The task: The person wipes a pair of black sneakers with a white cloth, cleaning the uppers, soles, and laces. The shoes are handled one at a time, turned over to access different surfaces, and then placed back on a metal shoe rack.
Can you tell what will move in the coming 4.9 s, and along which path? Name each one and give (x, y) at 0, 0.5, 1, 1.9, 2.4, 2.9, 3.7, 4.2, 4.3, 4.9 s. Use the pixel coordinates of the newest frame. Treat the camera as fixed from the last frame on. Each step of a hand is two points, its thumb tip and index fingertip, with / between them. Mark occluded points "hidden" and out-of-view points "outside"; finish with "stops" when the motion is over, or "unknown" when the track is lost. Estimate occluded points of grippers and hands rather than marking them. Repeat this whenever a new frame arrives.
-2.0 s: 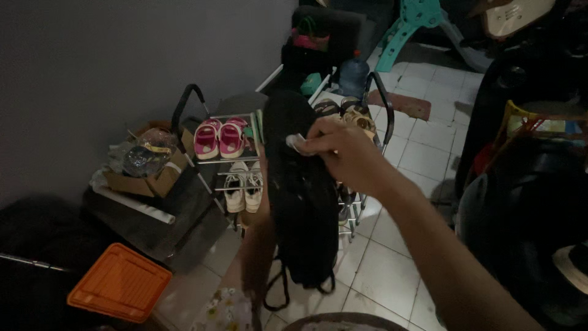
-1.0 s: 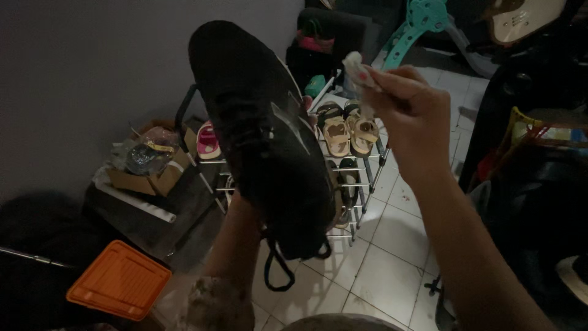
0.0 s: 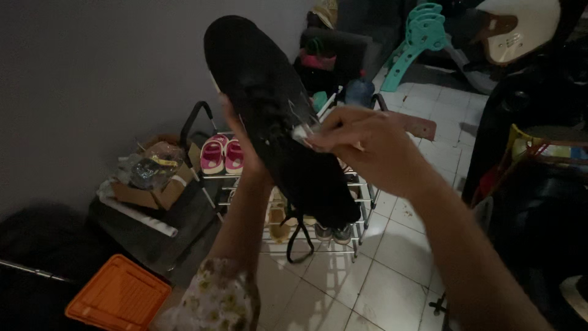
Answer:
black sneaker with cream sole: (280, 127) (284, 159) (267, 144) (275, 139) (261, 126) (255, 125) (236, 110) (263, 121) (266, 128) (280, 132)
small white cloth: (302, 134) (301, 69) (309, 124) (342, 98) (361, 91) (353, 147) (356, 147) (300, 142) (312, 142) (365, 127)
left hand: (236, 111)/(255, 81) (234, 116)/(271, 96) (230, 119)/(269, 96) (225, 137)/(271, 113) (207, 166)/(248, 136) (211, 139)/(232, 150) (232, 91)/(218, 118) (250, 101)/(227, 135) (247, 103)/(224, 148) (276, 108)/(232, 124)
right hand: (327, 144)/(314, 143) (326, 81)/(309, 73) (327, 140)/(313, 126) (357, 120)/(344, 99) (370, 102)/(362, 88) (355, 152)/(346, 142) (361, 152)/(351, 146) (311, 162)/(299, 147) (327, 157)/(314, 147) (379, 138)/(370, 128)

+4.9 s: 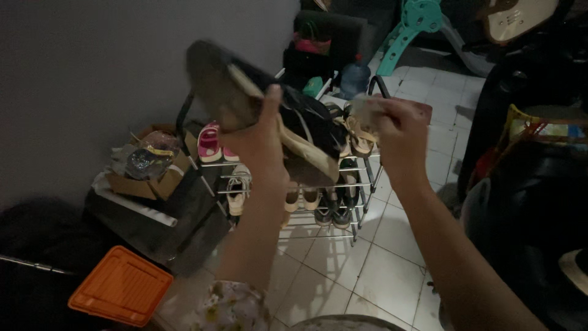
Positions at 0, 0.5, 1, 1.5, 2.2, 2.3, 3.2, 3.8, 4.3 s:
black sneaker with cream sole: (276, 115) (318, 138) (387, 141) (448, 204) outside outside outside (475, 126) (399, 127)
black sneaker with cream sole: (580, 260) (580, 260) (580, 260) (580, 260) outside outside outside hidden (373, 78)
small white cloth: (363, 109) (369, 138) (422, 139) (504, 195) outside outside outside (545, 127) (446, 115)
left hand: (272, 90)/(226, 107) (276, 96)/(273, 122) (305, 122)/(285, 135) (437, 176)/(404, 170) outside (577, 304)/(581, 274) (483, 144)/(478, 161) (365, 121)/(357, 130) (336, 130)/(330, 139)
right hand: (377, 120)/(368, 110) (341, 138)/(344, 150) (400, 140)/(417, 151) (490, 195)/(494, 213) outside outside outside (494, 130)/(520, 122) (412, 121)/(426, 105)

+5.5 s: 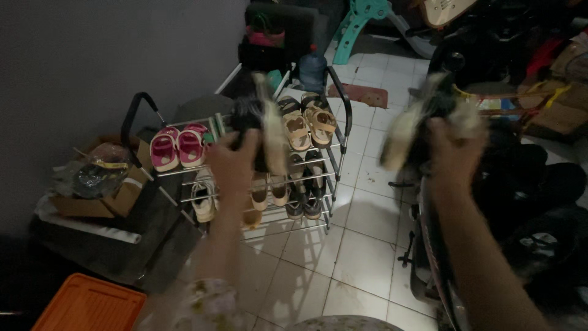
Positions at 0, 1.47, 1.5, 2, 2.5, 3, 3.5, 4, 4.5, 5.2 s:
black sneaker with cream sole: (418, 124) (399, 138) (405, 138) (347, 156) (349, 153) (380, 162) (446, 148) (344, 150) (343, 151) (388, 117)
black sneaker with cream sole: (260, 124) (272, 156) (268, 155) (298, 149) (301, 147) (277, 171) (231, 144) (295, 145) (295, 147) (244, 104)
small white cloth: (466, 118) (446, 118) (452, 119) (375, 132) (383, 132) (420, 132) (501, 140) (374, 124) (375, 127) (467, 108)
left hand: (257, 132)/(250, 140) (258, 148)/(250, 153) (254, 148)/(245, 152) (288, 144)/(285, 147) (293, 145)/(291, 150) (260, 151)/(256, 156) (210, 142)/(213, 147) (283, 144)/(282, 147) (283, 145)/(285, 149) (208, 149)/(229, 138)
right hand: (431, 128)/(460, 113) (418, 128)/(442, 120) (425, 126)/(448, 120) (356, 145)/(365, 130) (359, 143)/(371, 125) (393, 145)/(405, 136) (469, 142)/(498, 138) (349, 137)/(359, 118) (351, 139)/(363, 117) (436, 114)/(433, 111)

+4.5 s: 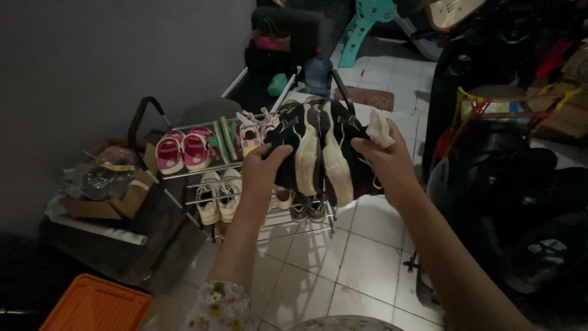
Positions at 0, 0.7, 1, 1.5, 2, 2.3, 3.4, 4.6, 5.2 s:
black sneaker with cream sole: (347, 153) (392, 120) (397, 104) (415, 97) (418, 96) (416, 107) (377, 130) (383, 134) (389, 147)
black sneaker with cream sole: (299, 149) (250, 106) (240, 99) (240, 94) (251, 94) (257, 99) (327, 109) (297, 141) (279, 144)
small white cloth: (379, 130) (472, 110) (476, 119) (491, 110) (501, 109) (490, 70) (414, 105) (434, 120) (440, 124)
left hand: (288, 147)/(290, 151) (214, 150)/(235, 140) (204, 144)/(225, 132) (204, 144)/(226, 134) (236, 140)/(228, 124) (231, 114)/(234, 128) (316, 118)/(303, 131) (282, 134)/(278, 141) (262, 141)/(262, 143)
right hand: (355, 141)/(368, 120) (440, 117)/(438, 113) (414, 133)/(415, 115) (409, 145)/(418, 128) (430, 122)/(454, 99) (451, 92)/(476, 73) (399, 115)/(419, 95) (409, 127)/(434, 113) (406, 134)/(424, 129)

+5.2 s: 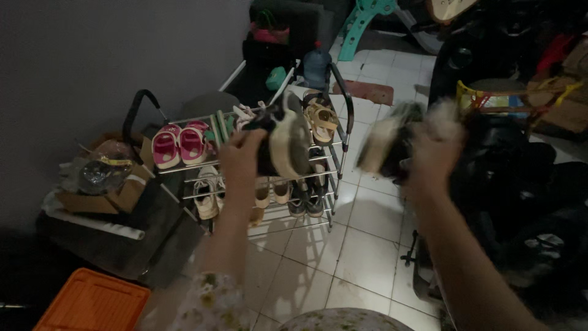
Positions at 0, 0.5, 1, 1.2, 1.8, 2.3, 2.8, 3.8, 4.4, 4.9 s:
black sneaker with cream sole: (390, 143) (348, 154) (349, 163) (351, 163) (383, 143) (341, 155) (366, 181) outside outside outside
black sneaker with cream sole: (280, 140) (302, 147) (302, 154) (297, 162) (274, 146) (295, 151) (318, 182) outside outside (534, 196)
small white cloth: (443, 120) (383, 129) (380, 135) (389, 133) (439, 122) (380, 129) (382, 144) outside outside (564, 251)
left hand: (263, 136)/(263, 138) (290, 133)/(290, 143) (291, 138)/(289, 148) (280, 141)/(281, 148) (260, 138)/(263, 147) (286, 140)/(286, 146) (323, 150)/(304, 165) outside outside (533, 200)/(511, 186)
right hand: (408, 130)/(426, 125) (358, 141)/(368, 125) (359, 145)/(370, 132) (367, 144)/(383, 130) (402, 131)/(418, 123) (356, 140)/(362, 125) (366, 153)/(374, 144) outside outside outside

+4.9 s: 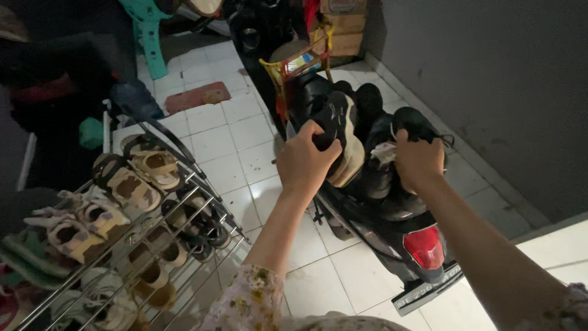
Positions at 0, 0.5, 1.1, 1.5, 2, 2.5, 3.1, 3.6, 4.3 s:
black sneaker with cream sole: (415, 143) (408, 153) (320, 253) (320, 253) hidden hidden hidden hidden hidden
black sneaker with cream sole: (338, 136) (330, 138) (195, 148) (96, 227) (25, 244) outside (16, 223) (77, 192) (90, 174)
small white cloth: (385, 153) (394, 133) (240, 84) (117, 187) (67, 192) (13, 244) (175, 196) (138, 196) hidden
left hand: (339, 140)/(322, 137) (317, 146)/(304, 146) (120, 174)/(142, 173) (68, 219)/(36, 242) (13, 240)/outside outside outside outside/(18, 240) outside/(44, 225)
right hand: (410, 169)/(407, 144) (414, 137)/(416, 125) (255, 88)/(249, 77) (141, 187)/(115, 190) (79, 187)/(73, 179) (59, 253)/(47, 258) (179, 184)/(179, 184) (140, 126)/(118, 148) (129, 95)/(140, 102)

